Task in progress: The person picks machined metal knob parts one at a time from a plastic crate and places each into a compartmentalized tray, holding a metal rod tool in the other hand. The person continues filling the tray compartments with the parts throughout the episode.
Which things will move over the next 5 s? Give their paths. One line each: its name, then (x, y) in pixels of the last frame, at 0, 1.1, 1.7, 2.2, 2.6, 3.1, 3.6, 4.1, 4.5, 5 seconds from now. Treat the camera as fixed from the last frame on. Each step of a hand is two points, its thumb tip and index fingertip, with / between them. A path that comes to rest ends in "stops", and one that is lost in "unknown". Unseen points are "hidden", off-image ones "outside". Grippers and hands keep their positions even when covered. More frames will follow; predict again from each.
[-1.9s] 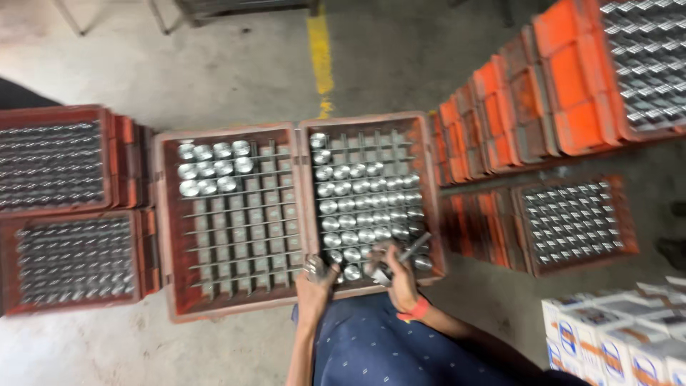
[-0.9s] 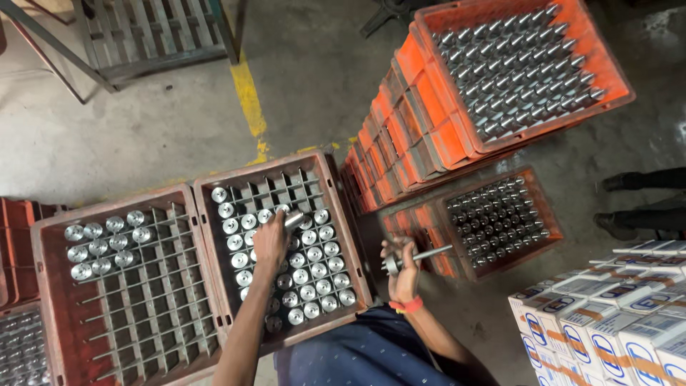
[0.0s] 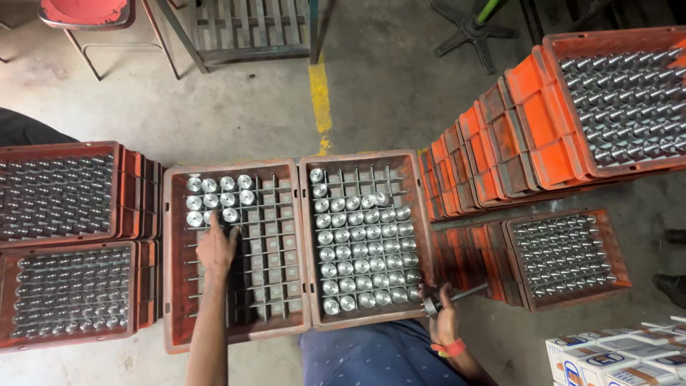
metal rod tool with round head: (450, 299) (393, 287) (470, 266) (466, 288) (463, 291) (434, 299) (401, 287) (396, 294) (447, 263) (445, 287)
machined metal knob part: (229, 214) (367, 318) (375, 228) (402, 199) stops
machined metal knob part: (247, 197) (247, 197) (247, 197) (247, 197) (247, 197) (247, 197) (313, 292) (371, 321) (346, 260) (338, 190)
left hand: (243, 219)/(212, 199) (376, 324)/(366, 309) (383, 231)/(364, 220) (370, 204)/(356, 188) (260, 219)/(242, 215) (265, 194)/(241, 186) (331, 291)/(324, 289) (379, 330)/(373, 317) (358, 267)/(337, 247) (317, 204)/(320, 189)
right hand: (448, 277)/(427, 278) (383, 276)/(369, 282) (471, 243)/(453, 241) (467, 266)/(449, 263) (462, 271)/(446, 268) (431, 278)/(416, 276) (390, 273)/(376, 275) (383, 284)/(370, 291) (448, 243)/(430, 242) (442, 265)/(424, 265)

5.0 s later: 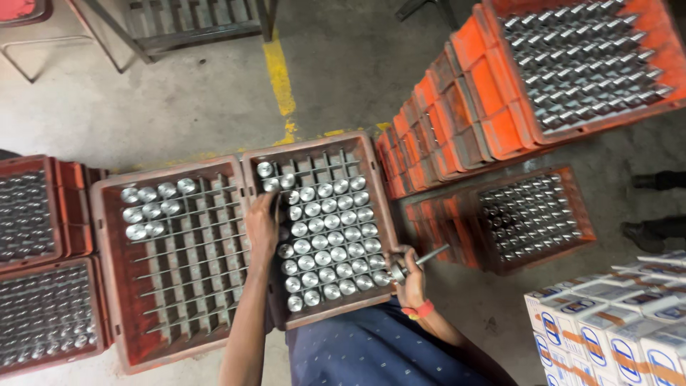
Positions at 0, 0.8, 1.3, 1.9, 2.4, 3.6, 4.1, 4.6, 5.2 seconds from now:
metal rod tool with round head: (416, 264) (403, 276) (360, 258) (403, 244) (414, 264) (375, 273) (365, 280) (436, 232) (430, 271)
machined metal knob part: (154, 228) (134, 258) (328, 292) (325, 263) (282, 165) stops
machined metal knob part: (135, 232) (135, 232) (135, 232) (135, 232) (135, 232) (259, 282) (345, 304) (304, 211) (312, 166)
left hand: (275, 196)/(276, 180) (168, 245)/(136, 237) (341, 292)/(328, 288) (334, 266)/(319, 249) (278, 199)/(278, 169) (285, 275)/(282, 273) (357, 309)/(347, 299) (316, 213)/(293, 193) (223, 197)/(209, 190)
right hand: (411, 242)/(394, 244) (395, 255)/(380, 258) (350, 247)/(336, 254) (397, 226)/(382, 229) (408, 245)/(392, 248) (363, 262)/(351, 267) (353, 270)/(340, 278) (437, 209)/(419, 209) (427, 249)/(411, 249)

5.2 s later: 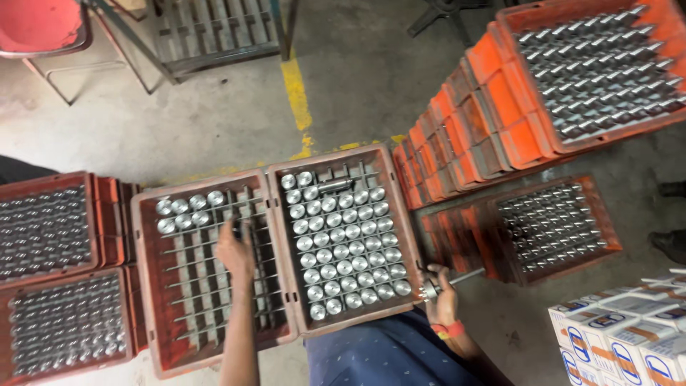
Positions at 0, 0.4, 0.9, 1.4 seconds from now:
metal rod tool with round head: (449, 283) (439, 295) (391, 280) (386, 285)
machined metal knob part: (200, 219) (208, 217) (313, 285) (367, 309)
left hand: (248, 210)/(234, 204) (224, 210)/(197, 201) (331, 285)/(322, 288) (375, 318)/(368, 303)
right hand: (446, 261)/(429, 261) (437, 273)/(418, 273) (381, 267)/(367, 271) (372, 275)/(364, 284)

